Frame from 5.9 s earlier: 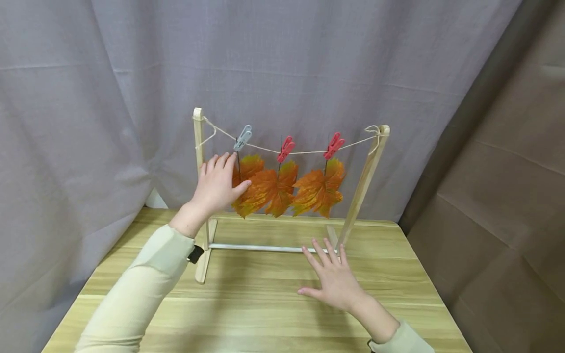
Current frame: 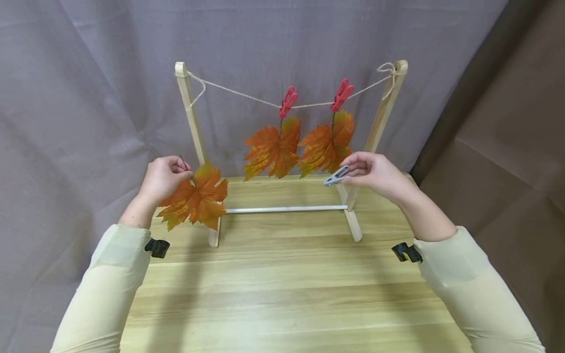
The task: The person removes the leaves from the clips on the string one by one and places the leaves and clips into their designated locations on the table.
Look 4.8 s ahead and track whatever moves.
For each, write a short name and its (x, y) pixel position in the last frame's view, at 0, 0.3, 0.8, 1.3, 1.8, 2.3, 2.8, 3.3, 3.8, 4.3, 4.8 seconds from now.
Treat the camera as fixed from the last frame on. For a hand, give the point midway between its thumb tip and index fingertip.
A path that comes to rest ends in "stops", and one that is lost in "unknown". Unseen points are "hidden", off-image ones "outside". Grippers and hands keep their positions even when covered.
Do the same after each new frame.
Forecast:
orange maple leaf: hidden (195, 197) (192, 207) (184, 236) (187, 251) (186, 257) (187, 264) (184, 259) (193, 265) stops
light blue clothespin: hidden (346, 181) (362, 199) (371, 217) (372, 229) (374, 241) (374, 246) (374, 250) stops

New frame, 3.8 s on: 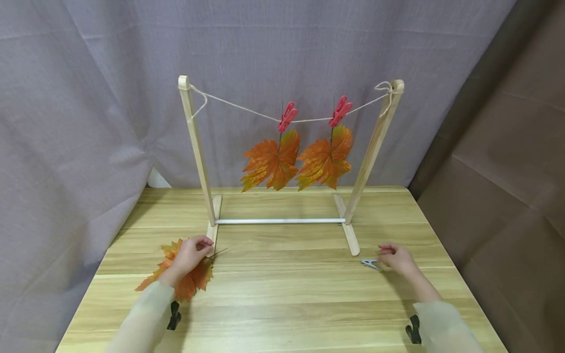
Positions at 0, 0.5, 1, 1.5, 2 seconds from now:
left hand: (223, 245) (227, 224) (239, 194) (249, 168) (263, 151)
right hand: (387, 251) (387, 208) (379, 174) (369, 140) (339, 122)

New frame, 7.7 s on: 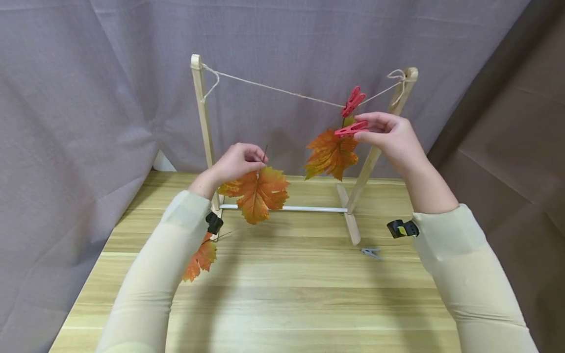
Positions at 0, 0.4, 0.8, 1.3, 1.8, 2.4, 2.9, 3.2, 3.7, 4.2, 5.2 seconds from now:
orange maple leaf: hidden (264, 190) (250, 201) (227, 212) (208, 225) (194, 235) (186, 244) (185, 245) (185, 246) (195, 254) (195, 254)
red clothespin: hidden (354, 138) (360, 156) (368, 192) (379, 210) (385, 228) (382, 238) (381, 242) (380, 244) stops

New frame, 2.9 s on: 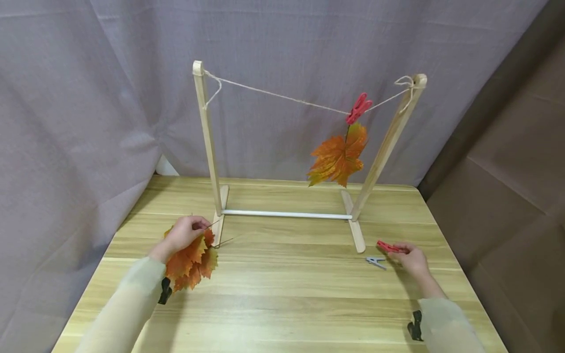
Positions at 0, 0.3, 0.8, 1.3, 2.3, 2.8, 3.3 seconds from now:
orange maple leaf: (186, 256) (185, 257) (185, 256) (195, 266) stops
left hand: (219, 227) (219, 231) (219, 231) (221, 223) (261, 186) (285, 163) (310, 147)
right hand: (401, 250) (399, 253) (400, 254) (403, 239) (407, 176) (405, 140) (399, 112)

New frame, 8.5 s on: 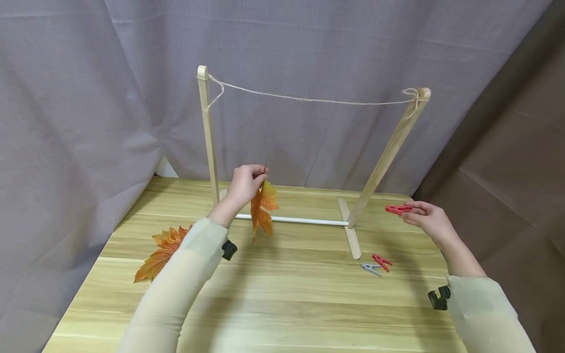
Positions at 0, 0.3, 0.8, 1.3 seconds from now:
orange maple leaf: (263, 207) (249, 215) (234, 225) (199, 241)
red clothespin: (398, 209) (403, 217) (403, 232) (400, 247)
left hand: (278, 173) (268, 177) (252, 185) (231, 202)
right hand: (410, 209) (412, 221) (413, 235) (410, 249)

